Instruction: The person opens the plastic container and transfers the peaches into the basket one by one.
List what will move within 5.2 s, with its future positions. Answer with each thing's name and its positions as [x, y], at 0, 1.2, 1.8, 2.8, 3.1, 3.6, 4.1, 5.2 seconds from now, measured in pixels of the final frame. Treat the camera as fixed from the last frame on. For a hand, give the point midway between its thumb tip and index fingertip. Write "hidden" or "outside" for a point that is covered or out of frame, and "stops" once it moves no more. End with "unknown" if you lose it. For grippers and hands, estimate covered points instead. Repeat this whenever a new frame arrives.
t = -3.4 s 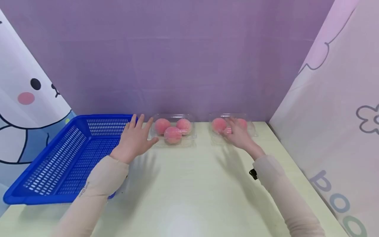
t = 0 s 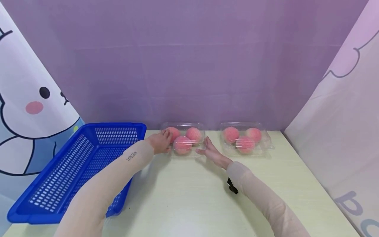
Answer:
left hand: [170, 142] [169, 140] [174, 141] [195, 142] [195, 143] [195, 140] [193, 141] [194, 137]

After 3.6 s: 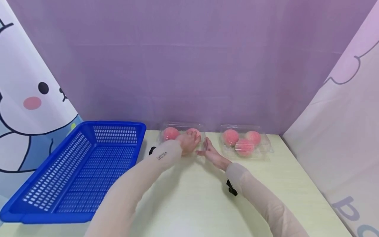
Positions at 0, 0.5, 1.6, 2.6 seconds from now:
left hand: [195, 142] [193, 142] [194, 138] [187, 121]

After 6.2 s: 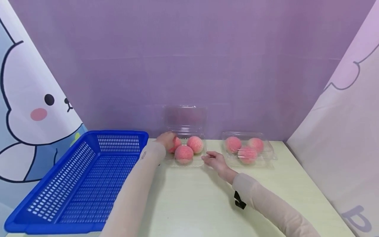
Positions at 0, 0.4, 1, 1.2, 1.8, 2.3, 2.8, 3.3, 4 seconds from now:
pink peach: [174, 144] [175, 144] [176, 144] [176, 143] [175, 144] [175, 143] [176, 137] [181, 134] [173, 138]
left hand: [174, 140] [175, 141] [176, 143] [175, 144] [177, 144] [177, 143] [177, 137] [183, 136] [174, 140]

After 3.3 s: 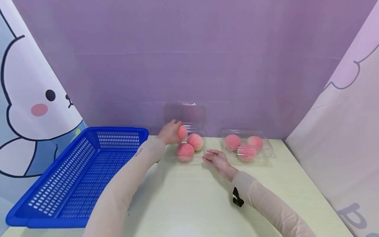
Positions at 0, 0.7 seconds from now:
pink peach: [181, 132] [172, 136]
left hand: [182, 134] [173, 138]

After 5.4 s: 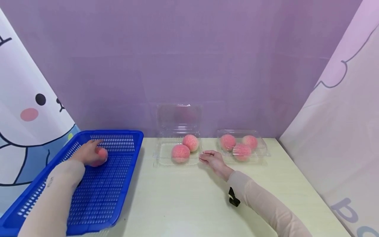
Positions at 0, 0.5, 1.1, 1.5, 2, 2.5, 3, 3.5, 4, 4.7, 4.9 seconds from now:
left hand: [103, 149] [120, 142] [150, 140] [173, 140] [185, 146] [185, 149] [182, 149] [182, 150] [185, 152] [183, 149] [184, 149]

